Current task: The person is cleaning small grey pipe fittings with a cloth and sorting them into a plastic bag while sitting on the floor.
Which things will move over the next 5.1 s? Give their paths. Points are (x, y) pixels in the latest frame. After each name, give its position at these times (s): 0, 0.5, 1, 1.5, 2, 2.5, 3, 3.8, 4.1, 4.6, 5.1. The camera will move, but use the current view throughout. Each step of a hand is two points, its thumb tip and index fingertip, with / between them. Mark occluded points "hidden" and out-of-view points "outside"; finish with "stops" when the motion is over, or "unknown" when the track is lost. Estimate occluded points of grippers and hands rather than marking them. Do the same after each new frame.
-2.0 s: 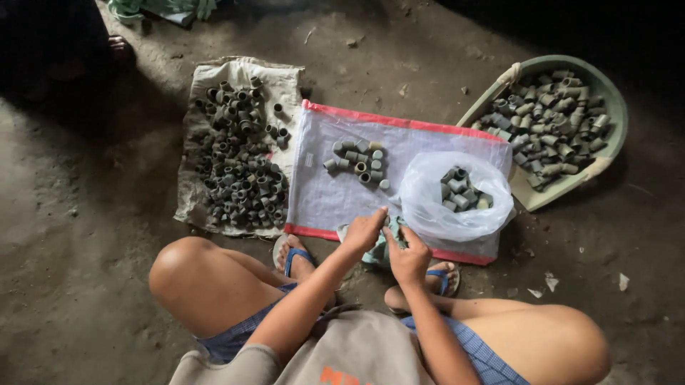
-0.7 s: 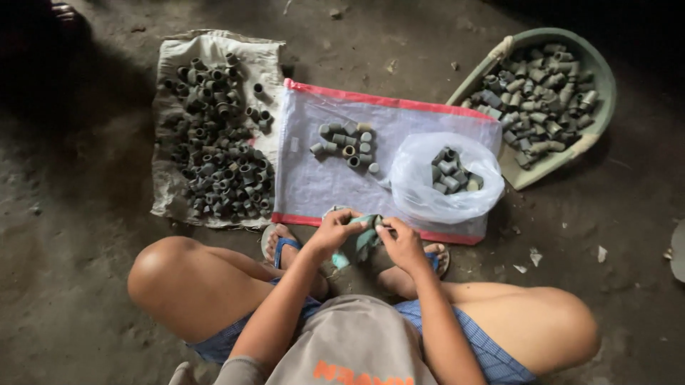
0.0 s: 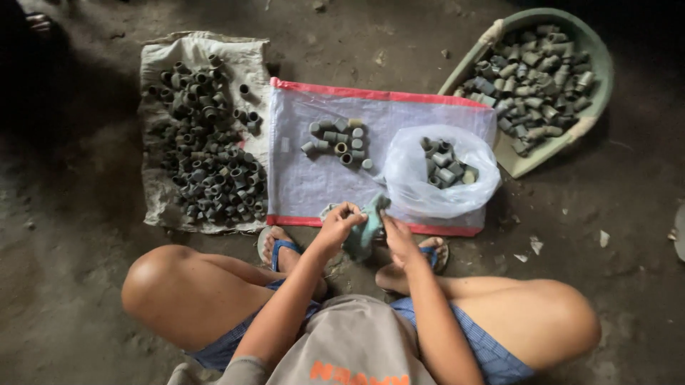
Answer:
light green cloth: (366, 227) (364, 208) (362, 201) (370, 218) (361, 216) (351, 230) (377, 216) (368, 202) (374, 203) (372, 195) (359, 233)
dark grey pipe fitting: (347, 159) (347, 159) (347, 169) (350, 200) (353, 210) (363, 222) (365, 211) (385, 206) (359, 196) (375, 199) (367, 182)
left hand: (366, 215)/(359, 215) (344, 184)/(346, 173) (351, 172)/(349, 173) (359, 192)/(356, 199) (344, 193)/(349, 209) (361, 210)/(365, 224) (369, 204)/(362, 200) (386, 221)/(384, 216) (365, 198)/(365, 199) (379, 209)/(376, 206) (384, 187)/(367, 172)
right hand: (380, 206)/(374, 213) (391, 206)/(388, 214) (399, 196)/(396, 186) (376, 211)/(372, 213) (365, 226)/(370, 229) (366, 246)/(368, 246) (395, 206)/(383, 201) (396, 197)/(386, 203) (378, 208)/(371, 218) (389, 201)/(386, 204) (354, 243)/(353, 233)

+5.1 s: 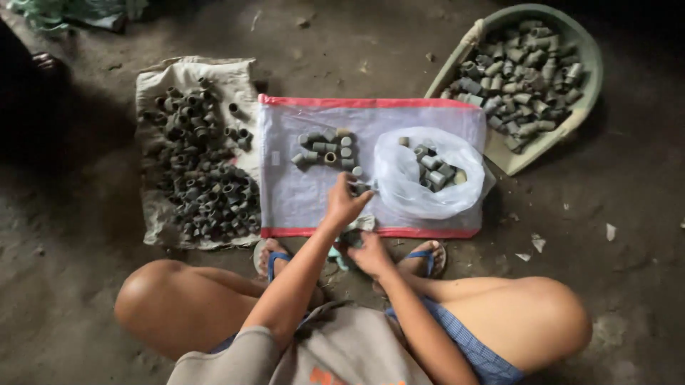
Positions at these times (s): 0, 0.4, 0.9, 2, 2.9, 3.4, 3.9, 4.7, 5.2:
light green cloth: (351, 240) (349, 241) (348, 232) (358, 253) (365, 218) (352, 223) (350, 250) (353, 241) (350, 244)
dark grey pipe fitting: (358, 188) (384, 176) (419, 161) stops
grey pipe cap: (358, 171) hidden hidden hidden (354, 222) (361, 235) (332, 200) (336, 220) hidden
left hand: (372, 193)/(355, 179) (364, 178)/(360, 171) (357, 179)/(358, 177) (355, 219)/(351, 243) (358, 211)/(363, 217) (374, 232)/(368, 239) (343, 206)/(330, 193) (348, 210)/(344, 222) (343, 215)/(342, 229)
right hand: (347, 250)/(346, 239) (349, 244)/(349, 240) (345, 225)/(346, 236) (352, 243)/(357, 241) (364, 217)/(364, 211) (377, 210)/(372, 207) (360, 224)/(354, 221) (345, 232)/(344, 224) (345, 258)/(343, 246)

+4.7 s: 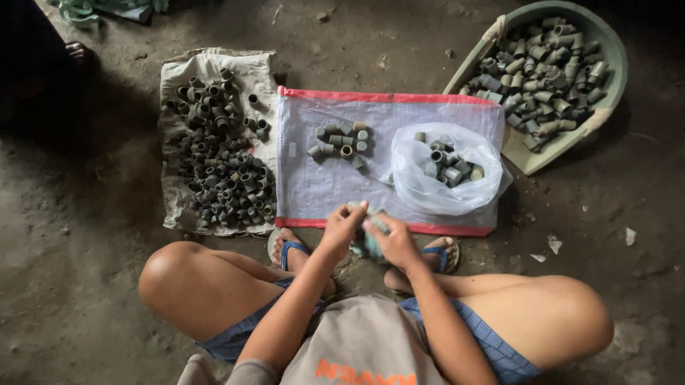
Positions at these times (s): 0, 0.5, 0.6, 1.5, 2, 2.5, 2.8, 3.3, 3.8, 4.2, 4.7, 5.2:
light green cloth: (370, 233) (367, 237) (368, 233) (362, 232) (365, 226) (376, 221) (376, 221) (359, 254) (356, 256) (364, 246) (364, 237) (368, 246)
grey pipe cap: (354, 212) hidden hidden hidden hidden (325, 203) (343, 218) (357, 226) (367, 228) (338, 204) (353, 217) (359, 213)
left hand: (366, 203)/(361, 216) (360, 208)/(358, 222) (359, 205)/(356, 219) (351, 208)/(351, 220) (355, 216)/(354, 223) (337, 198)/(327, 198) (342, 206)/(352, 205) (356, 211)/(365, 209) (368, 220)/(379, 220) (353, 203)/(346, 197) (350, 205)/(359, 217) (358, 208)/(363, 206)
right hand: (363, 224)/(362, 217) (361, 250)/(360, 238) (363, 253)/(358, 234) (353, 239)/(354, 203) (356, 251)/(353, 209) (408, 203)/(410, 209) (395, 220)/(400, 211) (360, 263)/(368, 269) (347, 274)/(363, 280) (390, 219)/(385, 235) (357, 237)/(352, 223) (376, 229)/(370, 234)

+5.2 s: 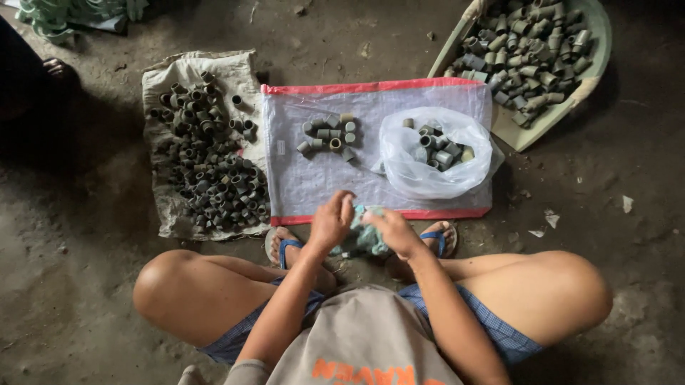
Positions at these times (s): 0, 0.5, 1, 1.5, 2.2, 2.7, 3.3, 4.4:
light green cloth: (362, 235) (356, 231) (367, 236) (363, 230) (351, 228) (360, 219) (357, 214) (372, 194)
grey pipe cap: (351, 203) (357, 203) (364, 203) (357, 181) (410, 152) stops
short grey pipe fitting: (348, 155) (348, 155) (348, 155) (348, 155) (345, 152) (361, 170) (346, 194) (351, 201)
left hand: (348, 199)/(354, 196) (346, 206)/(351, 215) (359, 205)/(358, 193) (371, 179)/(364, 174) (348, 171)/(351, 155) (358, 167)/(363, 175) (344, 184)/(356, 194) (351, 190)/(356, 199)
right hand: (368, 218)/(362, 224) (348, 227)/(344, 192) (379, 203)/(375, 193) (360, 229)/(363, 223) (349, 232)/(348, 224) (379, 203)/(376, 202) (352, 221)/(358, 206) (358, 212)/(357, 205)

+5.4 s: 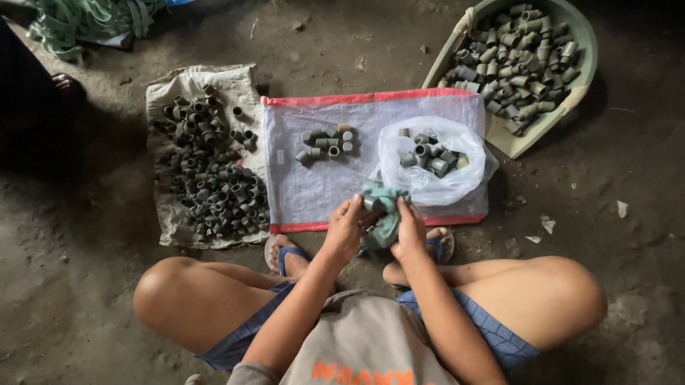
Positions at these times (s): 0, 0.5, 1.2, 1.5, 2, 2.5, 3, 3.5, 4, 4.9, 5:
light green cloth: (383, 214) (367, 231) (370, 236) (372, 226) (366, 233) (364, 224) (360, 213) (356, 205) (359, 231) (369, 226) (361, 229)
short grey pipe fitting: (369, 204) (339, 196) (405, 160) (403, 163) hidden hidden hidden hidden hidden hidden hidden
tan-rimmed pipe fitting: (334, 152) (334, 152) (334, 152) (334, 152) (334, 152) (334, 152) (334, 162) (356, 198) (356, 206) (333, 200) (342, 204)
left hand: (360, 197)/(364, 207) (350, 193)/(342, 187) (403, 160)/(393, 154) (398, 161)/(391, 158) (382, 172)/(384, 156) (329, 174)/(326, 162) (335, 162)/(334, 167) (353, 202)/(359, 189) (349, 188)/(356, 203) (329, 196)/(339, 205) (338, 199)/(344, 207)
right hand: (394, 196)/(390, 196) (379, 211)/(376, 223) (364, 234)/(370, 236) (361, 229)/(367, 228) (366, 226)/(368, 228) (380, 208)/(378, 222) (378, 197)/(370, 202) (366, 202)/(362, 217) (367, 212)/(365, 222) (389, 201)/(384, 194) (371, 211)/(365, 207)

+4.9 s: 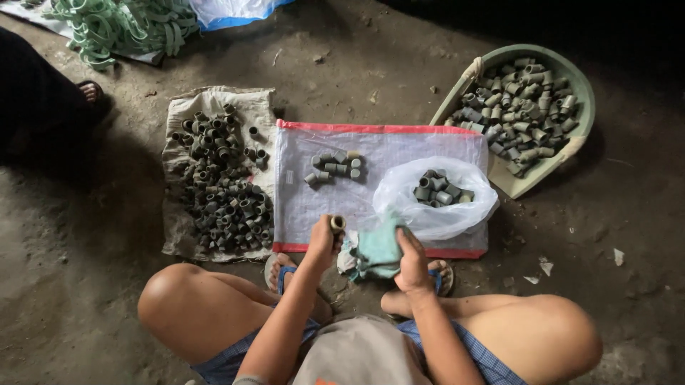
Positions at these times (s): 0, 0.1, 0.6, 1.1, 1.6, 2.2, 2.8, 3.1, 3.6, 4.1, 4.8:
light green cloth: (372, 250) (364, 253) (371, 267) (370, 260) (362, 271) (356, 260) (371, 246) (371, 254) (365, 264) (364, 277) (364, 264)
tan-rimmed pipe fitting: (337, 222) (346, 227) (358, 240) (366, 225) (403, 216) (444, 205) stops
grey pipe fitting: (311, 180) (311, 180) (311, 180) (311, 180) (311, 180) (308, 177) (341, 220) (362, 247) (356, 238) (362, 233) (356, 236)
left hand: (334, 218)/(343, 227) (343, 222)/(348, 230) (353, 224)/(359, 239) (361, 210)/(363, 224) (398, 191)/(387, 188) (318, 192)/(315, 178) (374, 234)/(375, 227) (368, 233)/(367, 236) (361, 227)/(355, 232) (368, 224)/(368, 235) (362, 228)/(363, 231)
right hand: (394, 227)/(388, 220) (375, 236)/(369, 231) (362, 246)/(357, 246) (372, 238)/(365, 238) (363, 256)/(363, 254) (367, 250)/(363, 257) (378, 223)/(373, 221) (363, 238)/(371, 244) (376, 237)/(375, 245) (368, 253)/(366, 255) (365, 235)/(367, 237)

